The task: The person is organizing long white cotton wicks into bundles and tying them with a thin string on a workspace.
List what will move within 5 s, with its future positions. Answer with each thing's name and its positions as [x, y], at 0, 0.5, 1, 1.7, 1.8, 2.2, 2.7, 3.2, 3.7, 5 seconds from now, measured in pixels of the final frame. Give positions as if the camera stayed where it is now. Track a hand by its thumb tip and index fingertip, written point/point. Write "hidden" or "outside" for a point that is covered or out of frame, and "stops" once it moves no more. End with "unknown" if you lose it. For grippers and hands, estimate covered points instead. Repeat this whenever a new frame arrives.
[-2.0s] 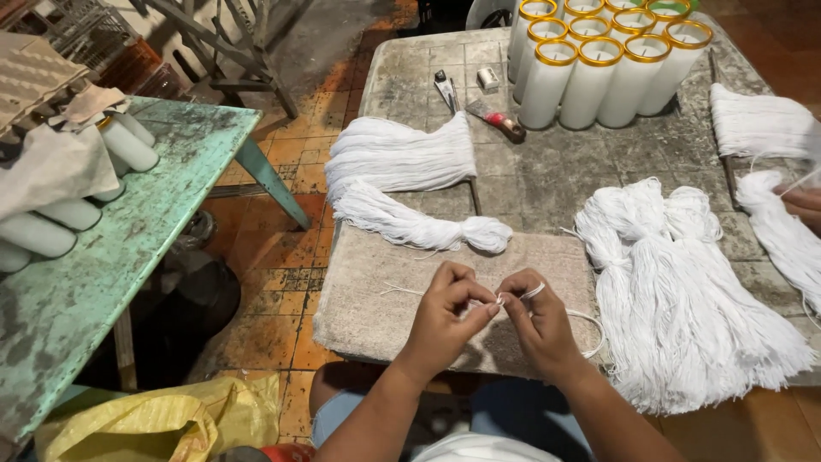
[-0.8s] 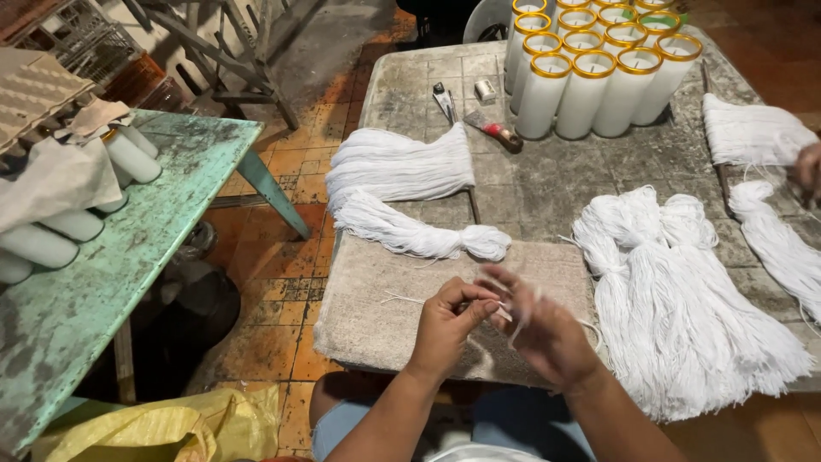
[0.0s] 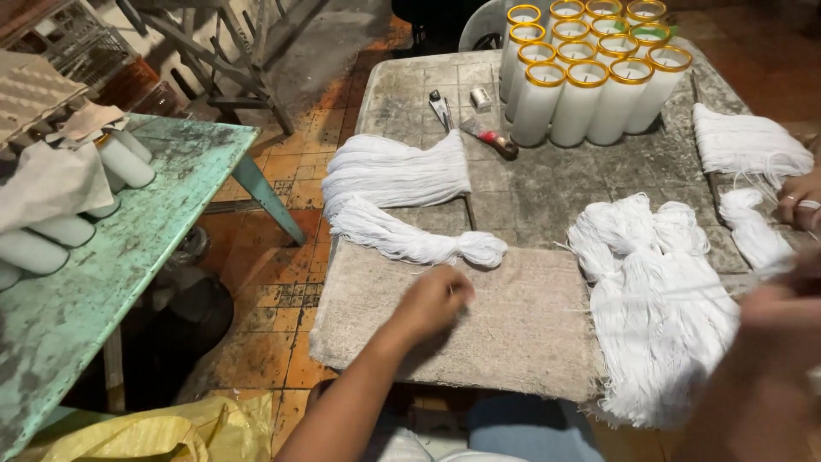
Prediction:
thin white wick strands: [667, 300] [550, 240] [543, 243] [592, 311] [587, 314] [562, 334] [555, 338] [552, 338] [553, 338] [532, 336]
left hand: [464, 291]/[469, 297] [456, 251]/[459, 238] [455, 254]/[461, 243] [563, 300]/[567, 261] [576, 327]/[582, 283] [420, 301]/[414, 310] [386, 295]/[386, 292] [385, 291]/[385, 294] [370, 311]/[367, 312] [485, 333]/[484, 333]
right hand: [801, 228]/[793, 232] [500, 254]/[503, 246] [518, 249]/[518, 249] [576, 321]/[562, 318] [560, 319]/[548, 317] [605, 307]/[604, 306] [610, 303]/[608, 309] [602, 305]/[599, 308] [590, 312]/[585, 311] [508, 333]/[521, 297]

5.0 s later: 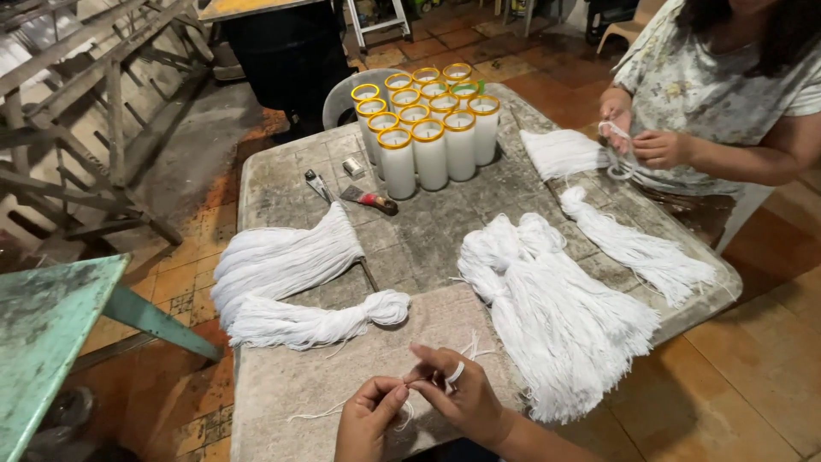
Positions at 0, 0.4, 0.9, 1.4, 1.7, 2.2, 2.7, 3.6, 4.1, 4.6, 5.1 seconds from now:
thin white wick strands: [443, 376] [427, 414] [432, 374] [428, 370] [427, 370] [472, 366] [453, 291] [497, 344] [492, 345] [493, 345] [502, 334]
left hand: [405, 389]/[405, 389] [419, 414]/[421, 409] [398, 386]/[395, 380] [399, 373]/[397, 377] [400, 377]/[400, 373] [418, 383]/[417, 383] [390, 327]/[384, 319] [389, 330]/[385, 324] [390, 330]/[386, 325] [379, 326]/[384, 316] [376, 331]/[381, 315]
right hand: [415, 384]/[415, 345] [402, 414]/[399, 411] [413, 380]/[412, 381] [407, 375]/[408, 369] [428, 346]/[418, 360] [485, 343]/[491, 286] [424, 304]/[419, 298] [401, 321]/[398, 318] [394, 324]/[390, 317] [396, 329]/[395, 324] [424, 325]/[420, 320]

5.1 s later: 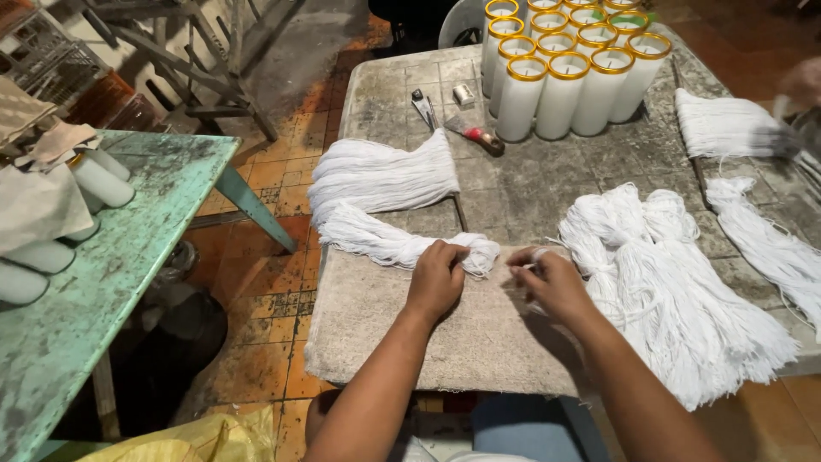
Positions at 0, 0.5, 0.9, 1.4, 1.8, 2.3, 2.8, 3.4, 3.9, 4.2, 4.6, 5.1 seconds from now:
thin white wick strands: [597, 308] [585, 317] [539, 271] [748, 316] [569, 316] [562, 336] [557, 333] [574, 330] [589, 332] [613, 318] [531, 344] [544, 337]
left hand: [458, 266]/[468, 252] [462, 267]/[467, 259] [467, 268]/[471, 260] [472, 266]/[478, 258] [508, 322]/[513, 328] [336, 297]/[337, 294] [363, 307]/[360, 303] [362, 306]/[361, 306] [372, 315]/[369, 313] [372, 315]/[368, 315] [474, 331]/[488, 311] [486, 336]/[480, 335]
right hand: [512, 274]/[509, 268] [479, 282]/[483, 271] [519, 284]/[519, 283] [716, 312]/[704, 310] [555, 321]/[557, 322] [568, 304]/[574, 305] [569, 298]/[573, 301] [578, 290]/[578, 291] [603, 286]/[608, 273] [624, 276]/[652, 261] [486, 349]/[485, 309] [498, 336]/[504, 307]

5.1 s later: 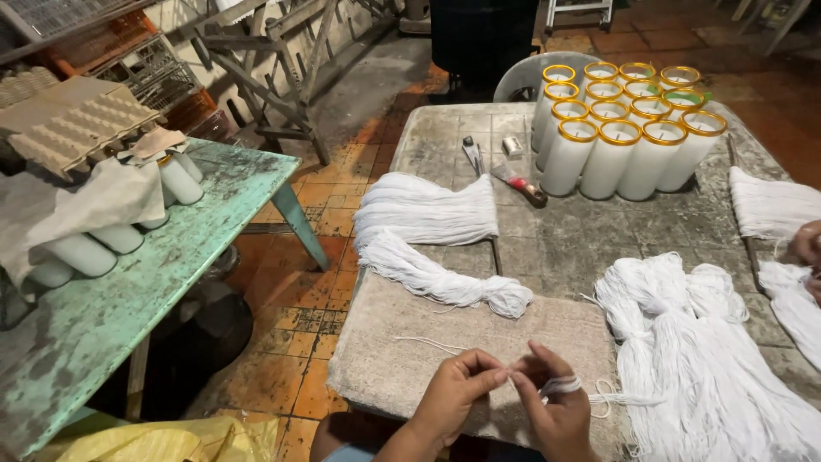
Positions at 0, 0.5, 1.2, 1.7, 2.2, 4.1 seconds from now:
thin white wick strands: [564, 388] [532, 378] [544, 372] [536, 378] [662, 383] hidden
left hand: [506, 376]/[500, 374] [500, 365]/[496, 365] [506, 365]/[500, 367] [510, 371]/[509, 366] [495, 370]/[492, 372] [491, 300]/[494, 283]
right hand: [518, 379]/[526, 351] [502, 378]/[504, 376] [517, 369]/[512, 365] [538, 368]/[523, 369] [752, 351]/[771, 308] unknown

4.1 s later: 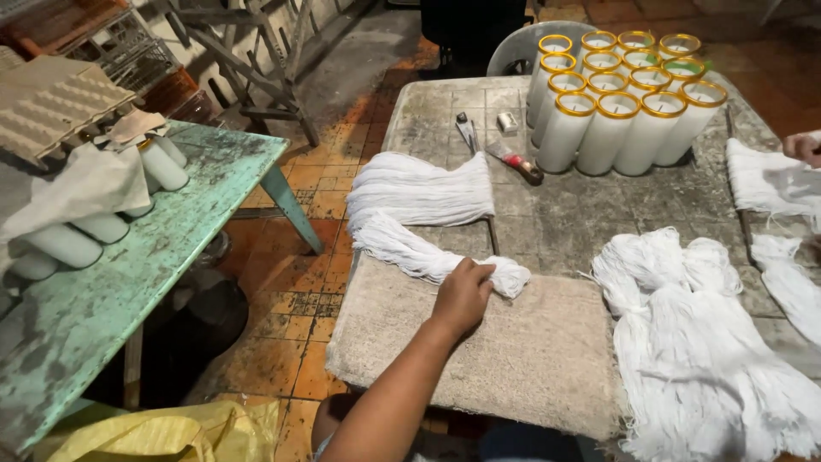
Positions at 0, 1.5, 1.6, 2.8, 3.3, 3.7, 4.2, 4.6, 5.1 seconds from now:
thin white wick strands: hidden [586, 377] [587, 378] [646, 370] [531, 362] [539, 360] [541, 360] [512, 375] [541, 350]
left hand: [491, 281]/[493, 264] [425, 342]/[423, 341] [420, 340]/[420, 338] [407, 315]/[403, 315] [516, 357]/[527, 330] [506, 361]/[507, 359] [505, 355]/[501, 355] stops

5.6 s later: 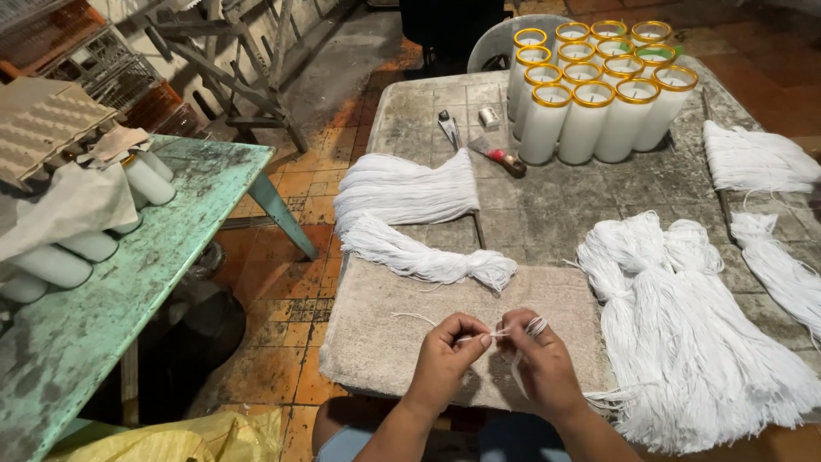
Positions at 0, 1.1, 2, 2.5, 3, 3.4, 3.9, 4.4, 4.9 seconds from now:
thin white wick strands: [523, 334] [625, 263] [576, 316] [574, 316] [552, 270] [733, 346] [579, 343] [566, 352] [574, 354]
left hand: [492, 338]/[488, 337] [484, 276]/[486, 271] [473, 278]/[478, 271] [486, 274]/[483, 270] [474, 263]/[465, 237] [472, 262]/[470, 238] [498, 311]/[506, 320] [364, 299]/[364, 299] [387, 303]/[383, 303]
right hand: [511, 328]/[507, 336] [587, 259]/[584, 253] [493, 279]/[495, 277] [498, 279]/[500, 261] [524, 273]/[530, 271] [742, 264]/[738, 270] [565, 312]/[558, 311] [586, 329]/[583, 337] [608, 321]/[600, 303]

